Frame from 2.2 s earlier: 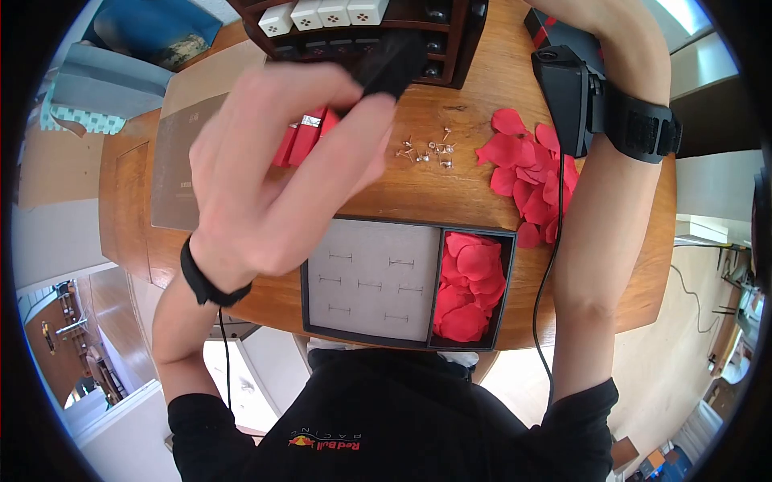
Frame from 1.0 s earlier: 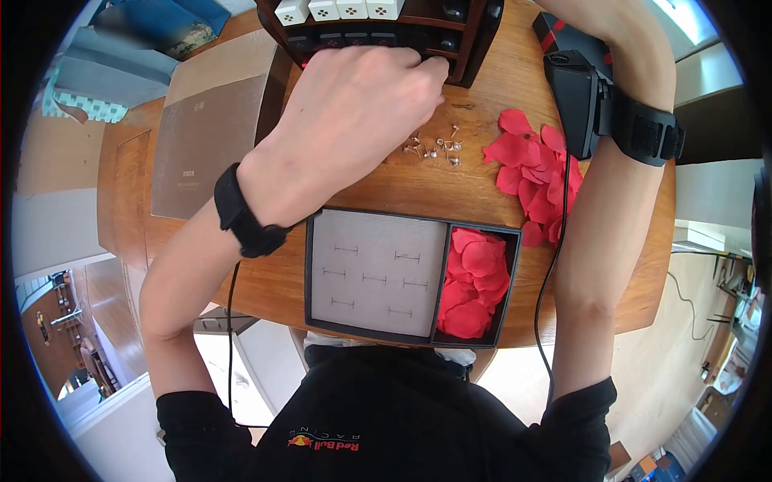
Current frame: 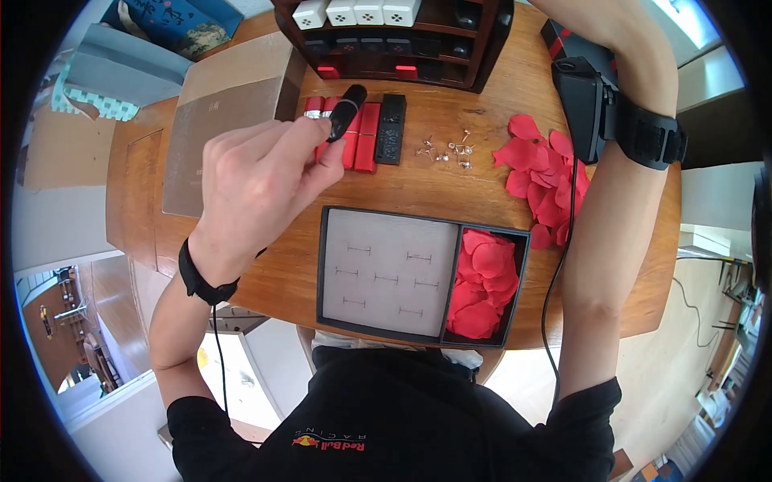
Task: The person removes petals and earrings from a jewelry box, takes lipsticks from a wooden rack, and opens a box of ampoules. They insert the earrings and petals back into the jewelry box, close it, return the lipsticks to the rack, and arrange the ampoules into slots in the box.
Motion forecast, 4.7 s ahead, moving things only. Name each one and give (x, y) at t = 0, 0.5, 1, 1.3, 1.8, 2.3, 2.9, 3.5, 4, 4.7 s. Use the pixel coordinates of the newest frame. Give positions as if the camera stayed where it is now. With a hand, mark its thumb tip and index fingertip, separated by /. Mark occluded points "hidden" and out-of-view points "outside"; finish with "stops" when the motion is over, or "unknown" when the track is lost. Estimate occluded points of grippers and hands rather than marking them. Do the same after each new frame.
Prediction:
black bullet-shaped lipstick: (345, 112) (366, 114) (370, 102) stops
black square lipstick with gold band: (346, 45) (346, 45) (330, 73) (321, 91) (307, 120) (312, 123) stops
black square lipstick with gold band: (372, 45) (372, 45) (355, 76) (346, 93) (334, 120) stops
white square lipstick: (341, 12) (341, 12) (341, 12) (341, 12) (341, 12) (341, 12) (330, 102) (326, 187) (324, 169) (327, 177)
white square lipstick: (369, 11) (369, 11) (369, 11) (369, 11) (369, 11) (369, 11) (380, 9) (368, 176) (355, 173) (355, 173)
left hand: (332, 143)/(315, 148) (348, 154)/(333, 135) (362, 65)/(363, 40) (359, 56)/(365, 39) (307, 163)/(310, 140) (325, 136)/(317, 111) (355, 33)/(367, 5) (330, 197)/(336, 166) (327, 178)/(343, 146) (270, 227)/(267, 166)

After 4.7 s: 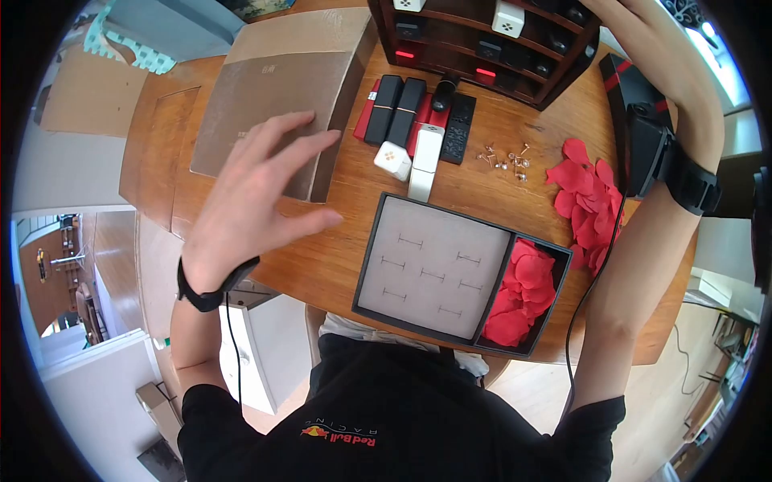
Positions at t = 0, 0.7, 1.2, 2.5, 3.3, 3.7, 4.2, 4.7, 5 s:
brown hinged ampoule box: (277, 108) (255, 153) (253, 164) (195, 160) (246, 162) (235, 171) stops
bunch of dark ampoules with silver tips: hidden hidden hidden (274, 213) (274, 213) (274, 213) (291, 208) stops
left hand: (316, 204)/(328, 140) (259, 246)/(276, 222) (256, 256)/(254, 237) (79, 181)/(85, 169) (143, 187)/(151, 189) (177, 192)/(169, 175) (300, 233)/(283, 204) (301, 235)/(287, 201) (297, 230)/(284, 202)
right hand: outside outside outside (329, 253)/(317, 219) (346, 273)/(333, 234) stops

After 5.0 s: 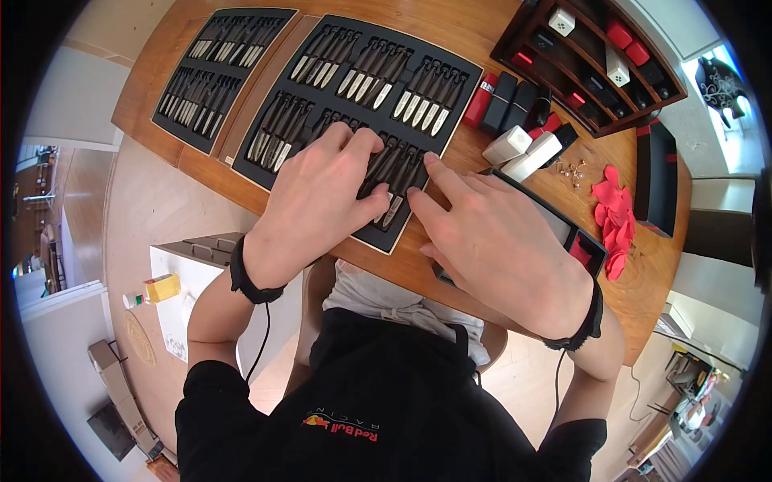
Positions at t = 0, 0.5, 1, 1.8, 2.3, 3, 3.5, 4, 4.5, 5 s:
bunch of dark ampoules with silver tips: (380, 164) (389, 165) (401, 166) (394, 166) (390, 164) (390, 164) (399, 160) hidden hidden hidden
left hand: (377, 186)/(370, 153) (384, 193)/(373, 146) (397, 192)/(372, 142) (386, 196)/(373, 143) (385, 192)/(362, 150) (389, 188)/(365, 148) (392, 189)/(367, 154) (393, 194)/(365, 163) (398, 197)/(375, 168) (395, 197)/(382, 169)
right hand: (437, 241)/(431, 194) (447, 243)/(438, 199) (448, 231)/(446, 207) (448, 202)/(445, 195) (450, 201)/(449, 192) (449, 216)/(436, 186) (449, 221)/(426, 182) (444, 218)/(415, 175) (449, 220)/(417, 177) (471, 238)/(444, 205)

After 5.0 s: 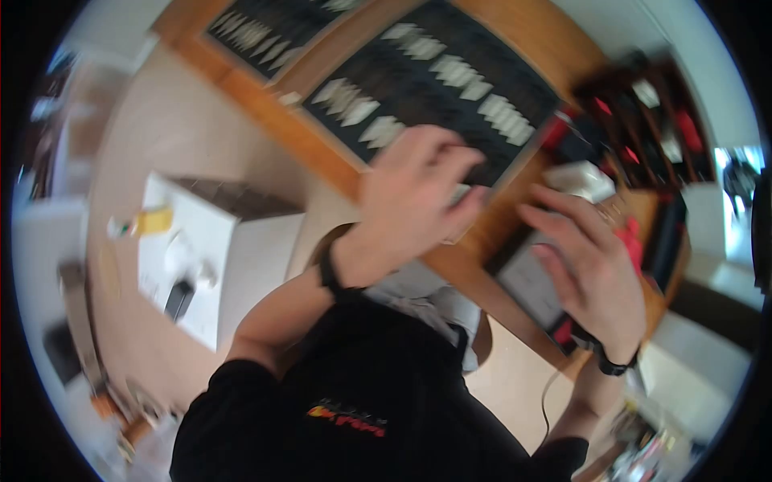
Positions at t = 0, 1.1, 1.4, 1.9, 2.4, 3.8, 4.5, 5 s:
bunch of dark ampoules with silver tips: hidden hidden hidden hidden hidden (441, 165) (446, 156) (450, 151)
left hand: (469, 191)/(471, 161) (278, 246)/(274, 256) (290, 252)/(287, 259) (241, 286)/(238, 292) (182, 312)/(181, 315) (408, 311)/(405, 305) (442, 175)/(456, 149) (454, 190)/(460, 161)
right hand: (541, 249)/(530, 213) (462, 357)/(461, 340) (466, 357)/(469, 338) (476, 361)/(475, 356) (385, 394)/(381, 383) (536, 398)/(548, 364) (622, 283)/(643, 237) (611, 289)/(634, 241)

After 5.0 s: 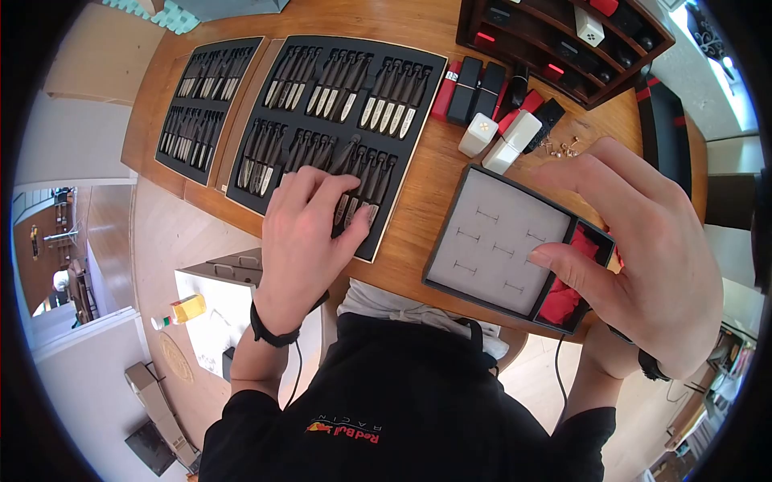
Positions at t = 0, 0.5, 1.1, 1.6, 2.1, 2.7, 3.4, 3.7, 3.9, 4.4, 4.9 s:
bunch of dark ampoules with silver tips: (345, 176) (354, 151) (351, 156) (353, 155) (350, 165) (351, 162) (317, 153) stops
left hand: (357, 211)/(348, 185) (362, 204)/(353, 168) (352, 201)/(345, 165) (345, 199)/(346, 163) (339, 194)/(340, 154) (339, 191)/(337, 148) (335, 213)/(325, 155) (287, 179)/(276, 151) (304, 183)/(289, 152) (313, 178)/(287, 142) (323, 170)/(290, 137)
right hand: (550, 261)/(559, 185) (546, 269)/(550, 192) (544, 275)/(551, 196) (548, 267)/(549, 193) (550, 271)/(554, 197) (544, 269)/(550, 199) (540, 274)/(543, 193) (540, 273)/(544, 195) stops

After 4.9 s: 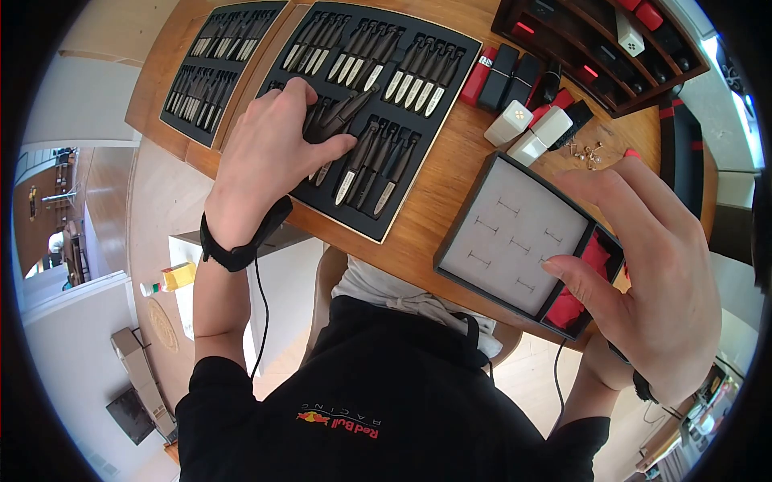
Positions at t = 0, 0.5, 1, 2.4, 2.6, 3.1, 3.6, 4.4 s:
bunch of dark ampoules with silver tips: (337, 118) (339, 112) (332, 98) (310, 109) (307, 108) (327, 100) (337, 99) (335, 101)
left hand: (338, 141)/(307, 103) (329, 136)/(301, 112) (321, 141)/(304, 105) (290, 127)/(295, 89) (292, 128)/(297, 89) (301, 132)/(307, 92) (310, 132)/(308, 95) (301, 128)/(297, 97)
right hand: (563, 278)/(580, 197) (568, 274)/(583, 195) (566, 277)/(577, 192) (551, 269)/(561, 243) (552, 262)/(566, 240) (584, 257)/(595, 224) (569, 256)/(583, 197) (559, 269)/(570, 191)

